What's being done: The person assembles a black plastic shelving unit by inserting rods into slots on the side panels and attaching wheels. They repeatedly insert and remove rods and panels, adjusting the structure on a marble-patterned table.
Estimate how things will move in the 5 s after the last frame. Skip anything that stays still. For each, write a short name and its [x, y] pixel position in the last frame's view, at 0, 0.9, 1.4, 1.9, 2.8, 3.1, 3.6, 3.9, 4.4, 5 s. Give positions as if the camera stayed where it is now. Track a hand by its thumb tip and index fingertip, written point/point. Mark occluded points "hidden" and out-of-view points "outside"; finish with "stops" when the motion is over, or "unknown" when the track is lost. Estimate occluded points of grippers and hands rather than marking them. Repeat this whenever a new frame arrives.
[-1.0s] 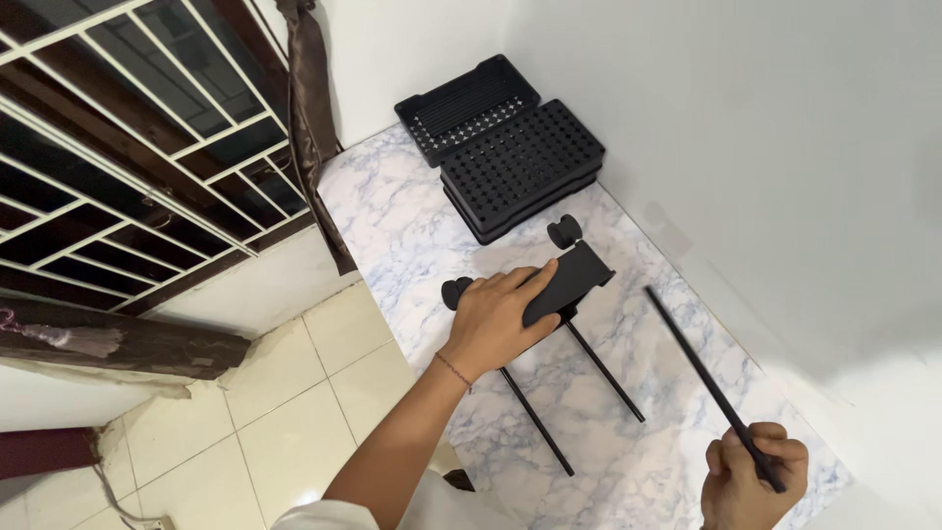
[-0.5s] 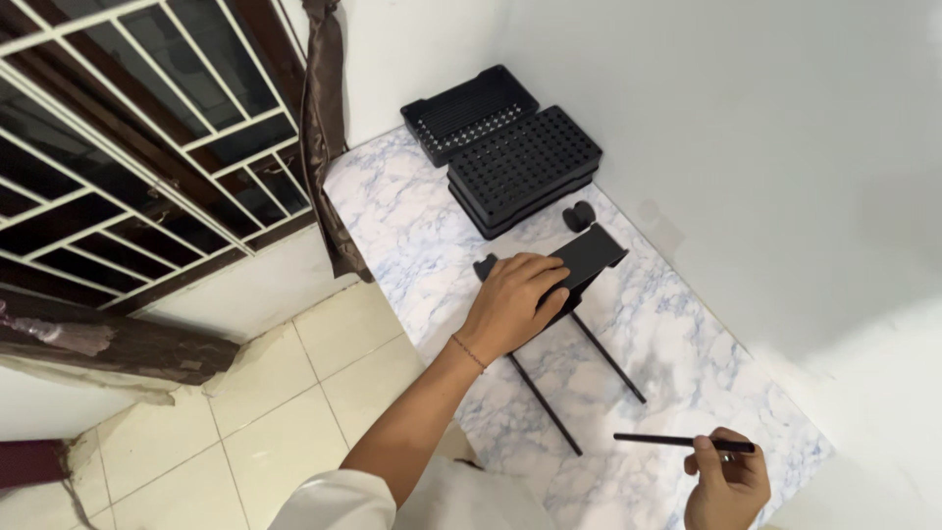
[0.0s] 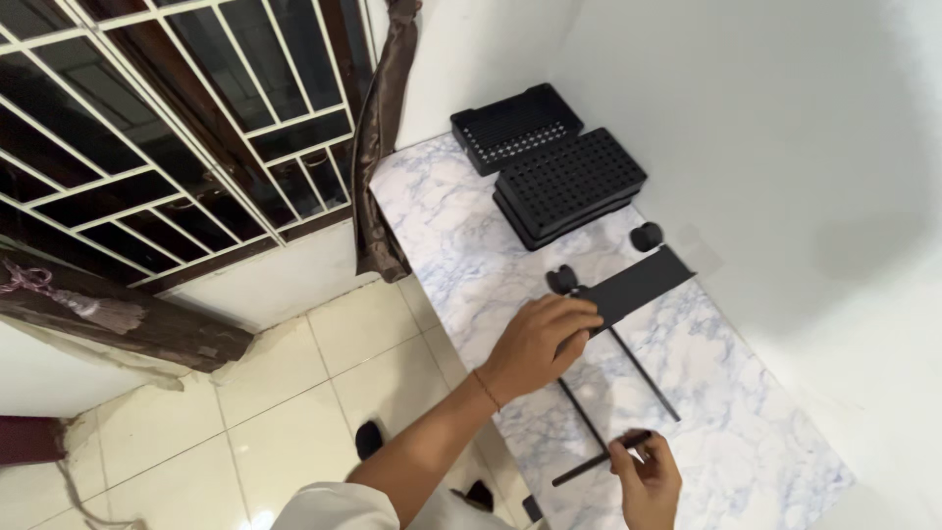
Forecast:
black rod: [602, 458] [313, 284] [313, 299] [333, 155] [516, 111] [518, 118] [521, 120] [525, 116] hidden hidden
black wheeled basket with two rods attached: [618, 302] [599, 309] stops
left hand: [585, 335]/[595, 324] [233, 254]/[244, 255] [312, 326]/[314, 319] [331, 167]/[331, 155] [509, 124]/[514, 118] [513, 124]/[519, 118] [513, 128]/[519, 118] [517, 124]/[521, 116] [520, 123]/[524, 115] [508, 114]/[512, 117]
right hand: [615, 442]/[626, 437] [364, 301]/[364, 290] [311, 265]/[312, 266] [414, 237]/[419, 227] [451, 246]/[465, 249] [443, 238]/[456, 243] [441, 228]/[453, 232] [444, 225]/[456, 229] [443, 226]/[455, 229] [437, 215]/[449, 219]

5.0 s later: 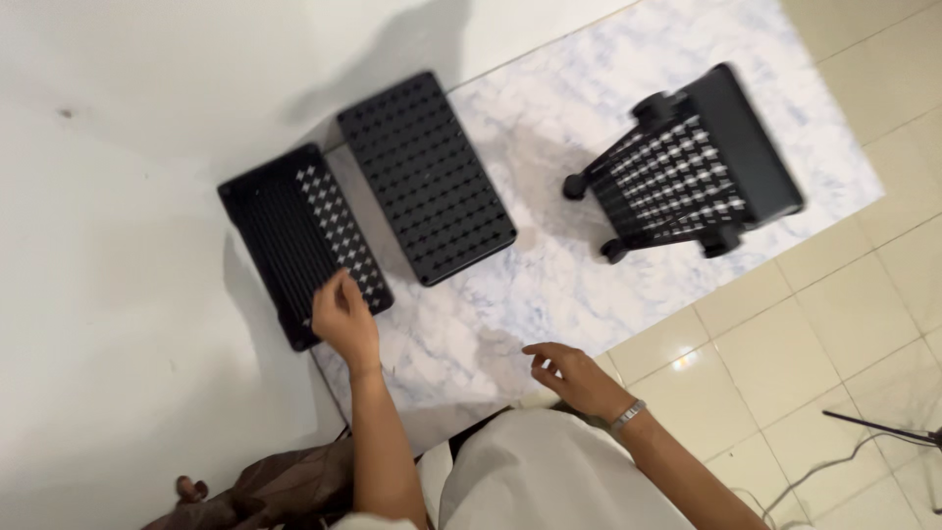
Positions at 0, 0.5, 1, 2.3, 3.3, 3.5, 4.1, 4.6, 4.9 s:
black wheeled basket with two rods attached: [684, 169] [684, 169] [684, 169] [684, 169] [666, 178] [696, 174] [842, 129] outside outside
left hand: [346, 278]/[343, 272] [531, 328]/[530, 317] [758, 336]/[749, 325] [941, 171]/[933, 164] [741, 171]/[730, 171] [769, 164]/[761, 173] [888, 183]/[887, 201] [912, 217]/[906, 238] [865, 241]/[854, 263]
right hand: [535, 369]/[526, 350] [683, 403]/[669, 379] [902, 487]/[891, 463] outside outside outside/[937, 117] [925, 105]/[910, 57] [933, 133]/[918, 113] [924, 184]/[928, 168]

